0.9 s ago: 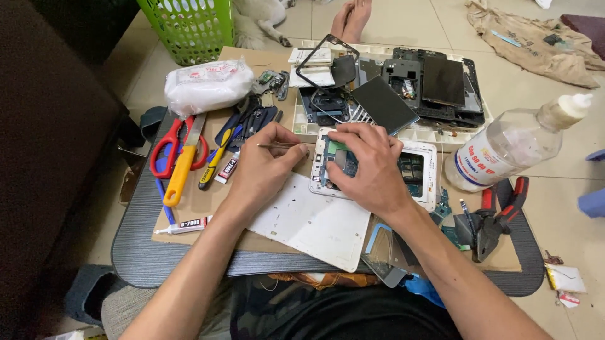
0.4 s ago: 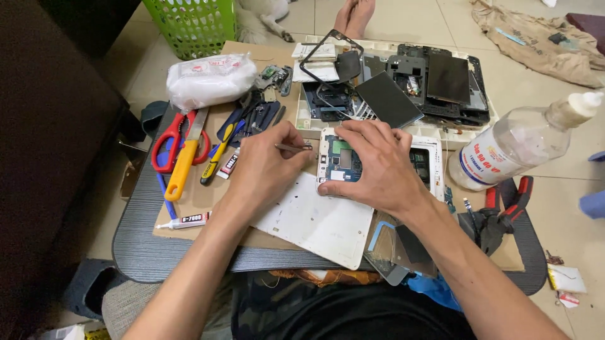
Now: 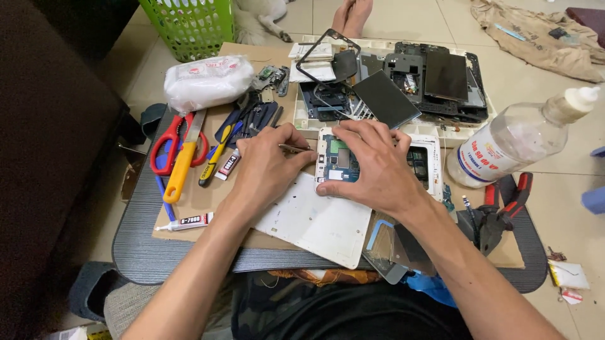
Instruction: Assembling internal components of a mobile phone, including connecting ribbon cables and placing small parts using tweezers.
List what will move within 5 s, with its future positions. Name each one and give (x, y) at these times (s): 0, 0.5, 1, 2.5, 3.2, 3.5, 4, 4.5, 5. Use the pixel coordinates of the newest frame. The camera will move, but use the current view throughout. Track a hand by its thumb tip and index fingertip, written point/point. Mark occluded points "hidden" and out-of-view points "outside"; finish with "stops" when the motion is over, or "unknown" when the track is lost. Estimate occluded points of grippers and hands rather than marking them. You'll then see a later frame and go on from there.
metal tweezers: (293, 148) (294, 149) (283, 145) (276, 152) (301, 164) (301, 161) (297, 161) (301, 166) (295, 149)
left hand: (315, 157)/(306, 150) (313, 160)/(307, 154) (319, 150)/(309, 149) (300, 153)/(291, 142) (323, 165)/(317, 156) (322, 165)/(314, 156) (315, 161)/(311, 156) (315, 164)/(317, 162) (314, 158)/(312, 156)
right hand: (313, 189)/(333, 133) (325, 166)/(336, 131) (324, 158)/(329, 145) (344, 146)/(334, 138) (331, 153)/(323, 149) (333, 156)/(322, 150) (342, 147)/(331, 137) (337, 153)/(333, 132) (337, 152)/(332, 132)

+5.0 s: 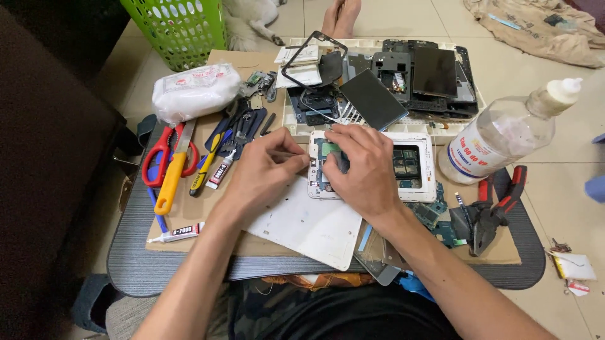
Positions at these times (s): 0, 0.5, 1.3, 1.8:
metal tweezers: (286, 154) (288, 148) (287, 145) (287, 142)

